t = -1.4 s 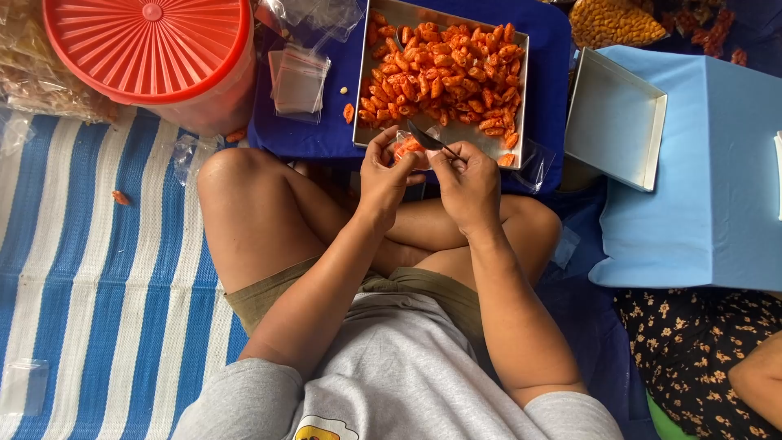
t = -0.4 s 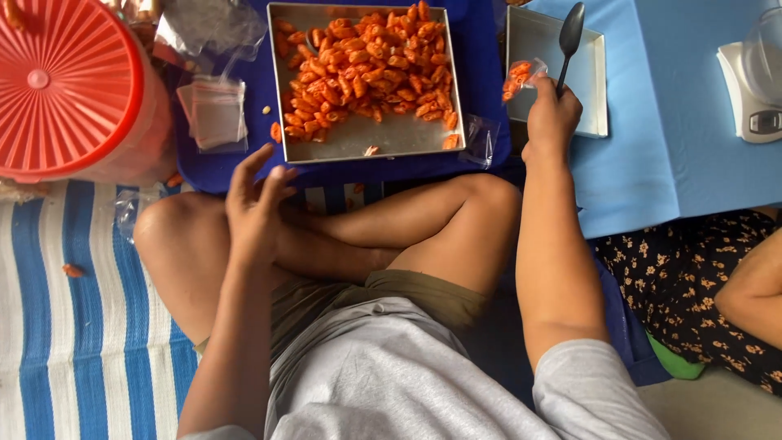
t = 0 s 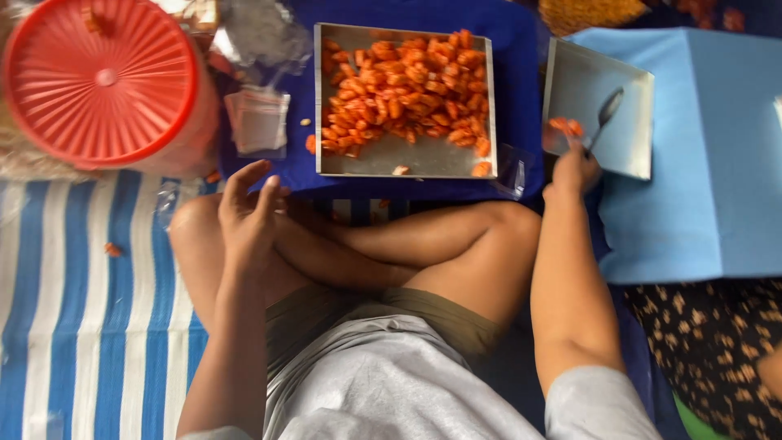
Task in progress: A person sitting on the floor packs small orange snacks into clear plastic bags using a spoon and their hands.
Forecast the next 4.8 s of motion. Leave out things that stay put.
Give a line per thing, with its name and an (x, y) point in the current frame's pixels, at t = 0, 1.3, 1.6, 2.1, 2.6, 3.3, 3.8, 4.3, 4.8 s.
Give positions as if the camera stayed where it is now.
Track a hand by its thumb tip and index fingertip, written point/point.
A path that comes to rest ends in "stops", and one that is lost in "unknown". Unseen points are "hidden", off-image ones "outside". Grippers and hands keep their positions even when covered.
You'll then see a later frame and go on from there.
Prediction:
metal spoon: (601, 125) (492, 166) (415, 158) (431, 181) (430, 184) (447, 220) (431, 193) (420, 209) (404, 226)
small clear plastic bag: hidden (305, 158) (333, 208) (352, 215) (361, 226) (360, 254) (354, 259) (362, 251) (354, 243)
left hand: (274, 178)/(260, 164) (273, 163)/(291, 159) (306, 195)/(328, 205) (366, 217)/(348, 188) (371, 222)/(361, 218) (330, 221)/(363, 240) (360, 259)/(349, 248) (364, 252)/(353, 245) (357, 237)/(351, 233)
right hand: (579, 135)/(581, 140) (450, 167)/(462, 172) (354, 196)/(391, 196) (378, 211)/(411, 218) (377, 214)/(408, 221) (379, 227)/(419, 241) (383, 220)/(416, 230) (378, 225)/(410, 237) (369, 224)/(384, 235)

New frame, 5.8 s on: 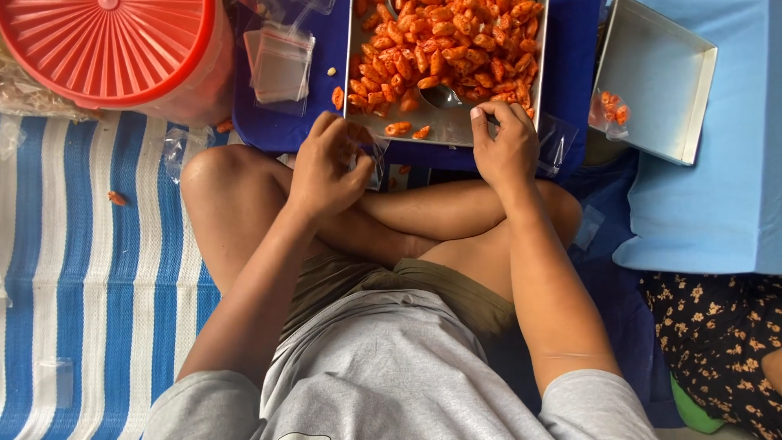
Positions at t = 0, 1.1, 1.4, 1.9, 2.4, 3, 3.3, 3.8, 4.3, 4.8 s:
metal spoon: (459, 103) (451, 153) (449, 162) (441, 164) (443, 180) (434, 184) (420, 179) (454, 115) (414, 119) (421, 127)
small clear plastic bag: (369, 161) (407, 153) (400, 164) (397, 175) (389, 183) (410, 179) (401, 170) (359, 144) (348, 144) (373, 152)
left hand: (365, 160)/(369, 146) (407, 169)/(423, 136) (395, 152)/(407, 102) (390, 185)/(393, 136) (384, 166)/(399, 157) (400, 172)/(404, 165) (387, 157)/(393, 153) (338, 141)/(343, 134) (328, 140)/(332, 133) (359, 142)/(362, 135)
right hand: (476, 111)/(478, 114) (471, 152)/(475, 153) (471, 162)/(470, 161) (460, 167)/(460, 165) (463, 180)/(462, 178) (444, 186)/(443, 185) (438, 178)/(436, 175) (478, 125)/(469, 119) (436, 119)/(434, 120) (453, 119)/(447, 117)

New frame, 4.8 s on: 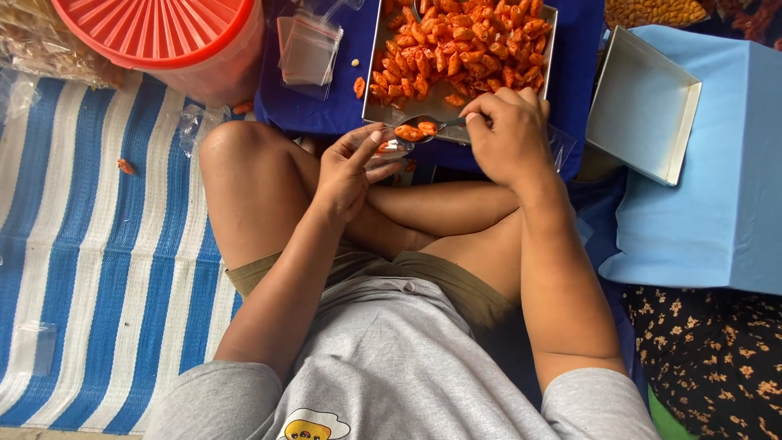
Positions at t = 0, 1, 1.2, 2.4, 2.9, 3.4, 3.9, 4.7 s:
metal spoon: (440, 125) (439, 119) (444, 112) (429, 109) (448, 108) (435, 110) (460, 110) (453, 117)
small clear plastic bag: (390, 144) (397, 125) (400, 125) (333, 122) (368, 125) (396, 128) (369, 122) (359, 130)
left hand: (378, 132)/(380, 127) (379, 109)/(390, 106) (381, 110)/(391, 108) (308, 109)/(319, 107) (348, 111)/(354, 110) (375, 114)/(388, 109) (344, 113)/(356, 104) (338, 122)/(345, 114)
right hand: (472, 119)/(466, 117) (473, 128)/(463, 120) (475, 122)/(465, 116) (446, 116)/(440, 113) (478, 116)/(465, 114) (470, 109)/(456, 105) (489, 118)/(478, 110) (475, 125)/(466, 118)

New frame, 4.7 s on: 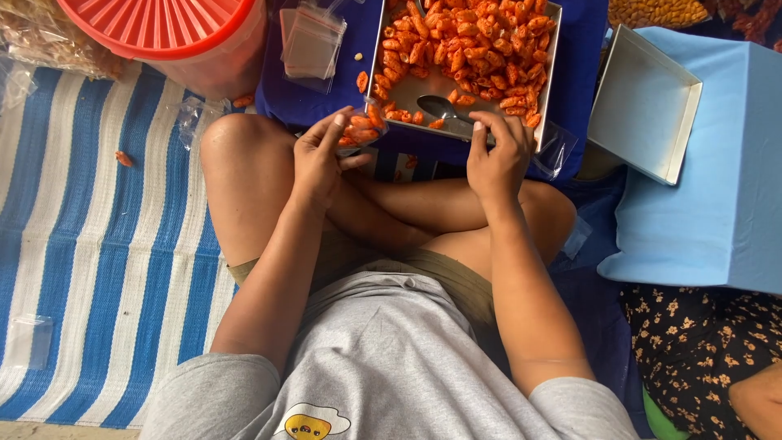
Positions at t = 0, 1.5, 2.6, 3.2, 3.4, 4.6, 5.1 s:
metal spoon: (457, 116) (456, 95) (407, 109) (412, 100) (417, 90) hidden hidden
small clear plastic bag: (362, 127) (360, 127) (365, 132) (367, 113) (378, 103) (388, 89) (388, 82)
left hand: (341, 118)/(347, 110) (336, 119)/(344, 112) (340, 120)/(353, 111) (340, 109)/(350, 99) (355, 100)/(361, 89) (362, 90)/(376, 72) (360, 87)/(374, 69)
right hand: (478, 125)/(470, 117) (481, 103)/(472, 95) (434, 107)/(424, 103) (438, 103)/(429, 98) (443, 94)/(433, 86) unknown

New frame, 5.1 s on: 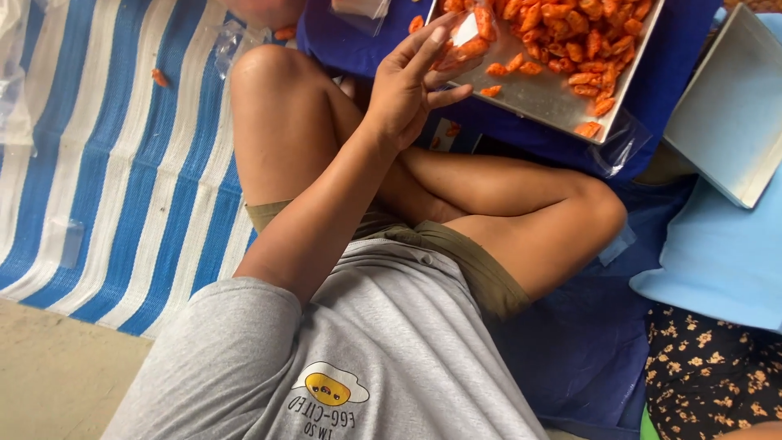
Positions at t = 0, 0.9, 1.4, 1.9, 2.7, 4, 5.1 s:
metal spoon: hidden (653, 69) (625, 84) (600, 102) (660, 105) (730, 217) (683, 128)
small clear plastic bag: (466, 38) (487, 105) (484, 124) (477, 125) (515, 122) (703, 161) hidden
left hand: (435, 38)/(452, 20) (482, 89)/(500, 79) (502, 127)/(504, 91) (503, 136)/(495, 89) (506, 109)/(489, 89) (380, 6)/outside outside

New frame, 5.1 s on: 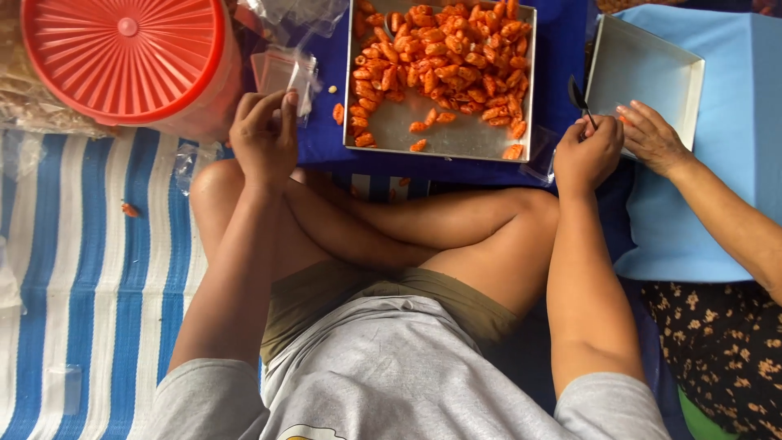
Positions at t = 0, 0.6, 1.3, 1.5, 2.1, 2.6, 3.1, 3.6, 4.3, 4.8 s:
metal spoon: (585, 109) (456, 109) (447, 121) (444, 127) (439, 140) (459, 140) (444, 183) (471, 140) (473, 141) (465, 145)
small clear plastic bag: (297, 83) (367, 163) (385, 159) (392, 172) (381, 180) (387, 194) (392, 199) (392, 184) (412, 190) (425, 188)
left hand: (294, 96)/(295, 93) (338, 141)/(374, 150) (374, 141)/(377, 167) (398, 169)/(386, 158) (379, 165)/(387, 163) (404, 181)/(398, 174) (387, 181)/(400, 175) (399, 180)/(391, 155) (420, 184)/(408, 182) (418, 191)/(420, 168)
right hand: (580, 121)/(583, 133) (395, 145)/(429, 153) (395, 159)/(431, 169) (398, 161)/(429, 171) (398, 177)/(433, 186) (409, 169)/(446, 185) (404, 171)/(436, 197) (411, 171)/(448, 179) (426, 181)/(456, 190) (447, 180)/(475, 185)

